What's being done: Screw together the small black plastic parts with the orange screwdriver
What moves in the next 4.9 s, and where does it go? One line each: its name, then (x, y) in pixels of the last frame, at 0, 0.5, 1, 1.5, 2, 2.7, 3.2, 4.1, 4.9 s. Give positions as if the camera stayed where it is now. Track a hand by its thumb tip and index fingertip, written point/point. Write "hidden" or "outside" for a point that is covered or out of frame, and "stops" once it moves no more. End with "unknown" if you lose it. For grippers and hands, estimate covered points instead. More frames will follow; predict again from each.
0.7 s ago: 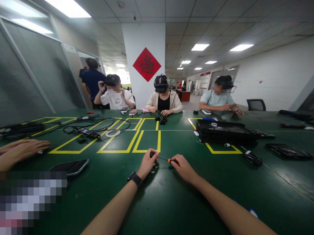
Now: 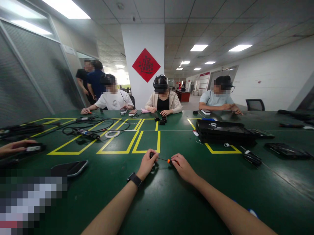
orange and black screwdriver: (169, 161) (169, 161) (170, 160) (169, 164) (167, 172) (170, 162) stops
left hand: (158, 154)/(157, 155) (158, 153)/(157, 155) (158, 153)/(157, 155) (157, 153)/(156, 154) (155, 150)/(156, 153) (152, 149)/(158, 156) (157, 152)/(159, 156) (160, 155)/(159, 156) (160, 154)/(159, 156)
right hand: (173, 161)/(170, 163) (173, 163)/(171, 161) (174, 163)/(171, 160) (174, 162)/(171, 163) (169, 170)/(169, 168) (171, 163)/(171, 163) (172, 162)/(171, 163) stops

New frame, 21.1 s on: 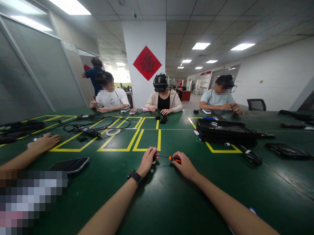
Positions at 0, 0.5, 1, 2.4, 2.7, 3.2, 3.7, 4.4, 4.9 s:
left hand: (156, 148)/(158, 152) (158, 150)/(158, 152) (159, 151)/(159, 153) (160, 153)/(159, 152) stops

